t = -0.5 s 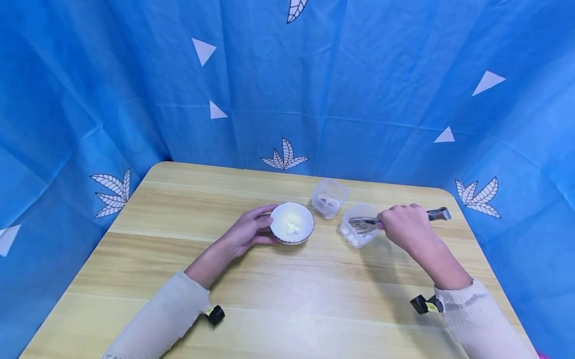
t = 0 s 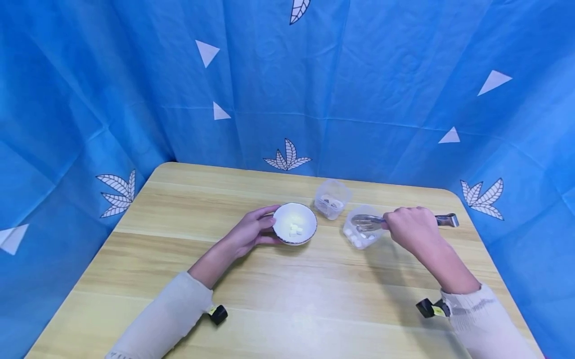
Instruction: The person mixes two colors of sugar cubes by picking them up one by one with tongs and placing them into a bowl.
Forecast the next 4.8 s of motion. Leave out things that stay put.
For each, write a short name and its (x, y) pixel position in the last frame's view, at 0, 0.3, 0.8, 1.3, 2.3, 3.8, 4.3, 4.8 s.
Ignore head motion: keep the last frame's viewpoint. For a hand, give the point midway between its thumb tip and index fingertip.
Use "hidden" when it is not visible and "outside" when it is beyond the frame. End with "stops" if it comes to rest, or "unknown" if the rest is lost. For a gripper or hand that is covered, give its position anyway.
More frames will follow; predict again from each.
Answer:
metal tongs: (402, 221) (406, 224) (410, 226) (414, 225) (388, 216) (351, 218) (360, 218) (370, 218)
right hand: (385, 230) (389, 231) (392, 231) (394, 228) (367, 216) (332, 219) (341, 217) (351, 218)

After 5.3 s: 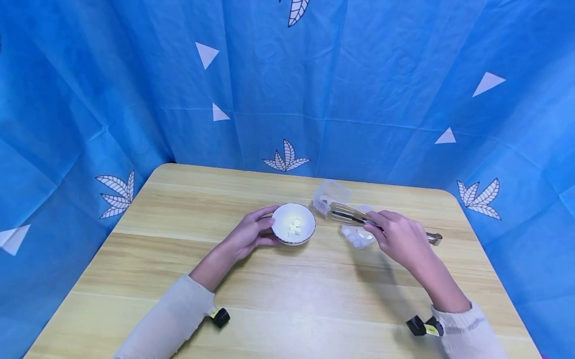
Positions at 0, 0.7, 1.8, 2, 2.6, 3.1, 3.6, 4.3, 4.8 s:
metal tongs: (383, 224) (409, 228) (403, 219) (401, 219) (397, 219) (406, 223) (412, 228) (404, 224) (384, 218)
right hand: (362, 221) (386, 225) (385, 230) (383, 229) (383, 226) (389, 231) (392, 228) (386, 220) (367, 215)

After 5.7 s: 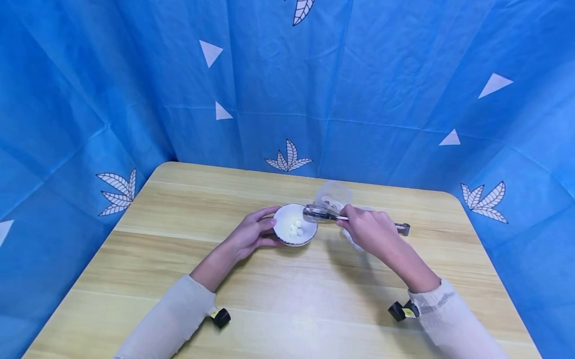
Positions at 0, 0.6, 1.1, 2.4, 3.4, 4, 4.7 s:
metal tongs: (355, 220) (370, 215) (399, 216) (403, 224) (404, 224) (412, 224) (409, 220)
right hand: (337, 220) (352, 215) (377, 214) (380, 234) (381, 232) (389, 227) (387, 218)

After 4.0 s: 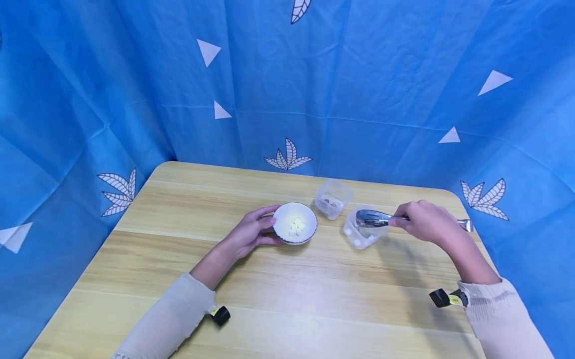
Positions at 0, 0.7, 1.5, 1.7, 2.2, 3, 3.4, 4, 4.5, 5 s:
metal tongs: (411, 221) (409, 218) (368, 216) (363, 217) (357, 220) (387, 214) (408, 212) (404, 208) (394, 208) (384, 205)
right hand: (389, 224) (387, 216) (350, 218) (345, 219) (339, 223) (367, 214) (385, 213) (385, 216) (377, 216) (373, 209)

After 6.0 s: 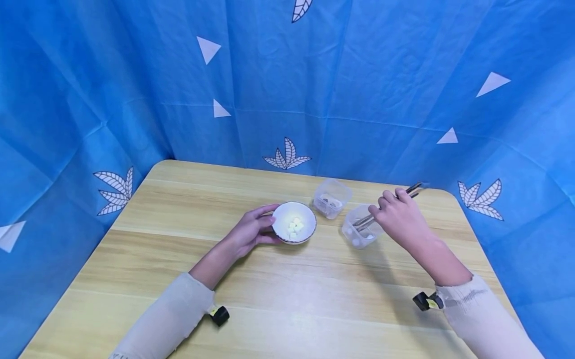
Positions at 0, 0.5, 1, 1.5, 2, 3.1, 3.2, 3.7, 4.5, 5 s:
metal tongs: (390, 207) (402, 208) (411, 206) (401, 204) (376, 203) (363, 208) (367, 208) (393, 206) (407, 200) (395, 205)
white sugar cube: (356, 229) (354, 223) (355, 216) (342, 209) (319, 211) hidden hidden hidden hidden hidden
right hand: (380, 209) (388, 211) (391, 207) (382, 202) (357, 202) (343, 208) (347, 207) (369, 206) (386, 209) (378, 216)

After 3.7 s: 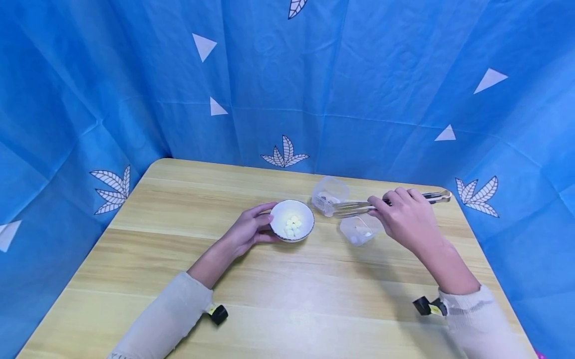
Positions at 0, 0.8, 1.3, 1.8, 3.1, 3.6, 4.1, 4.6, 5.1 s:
metal tongs: (390, 203) (404, 198) (392, 202) (388, 201) (382, 204) (374, 203) (367, 206) (370, 206) (385, 201)
right hand: (367, 204) (384, 207) (376, 214) (372, 216) (369, 216) (368, 210) (362, 213) (366, 213) (378, 206)

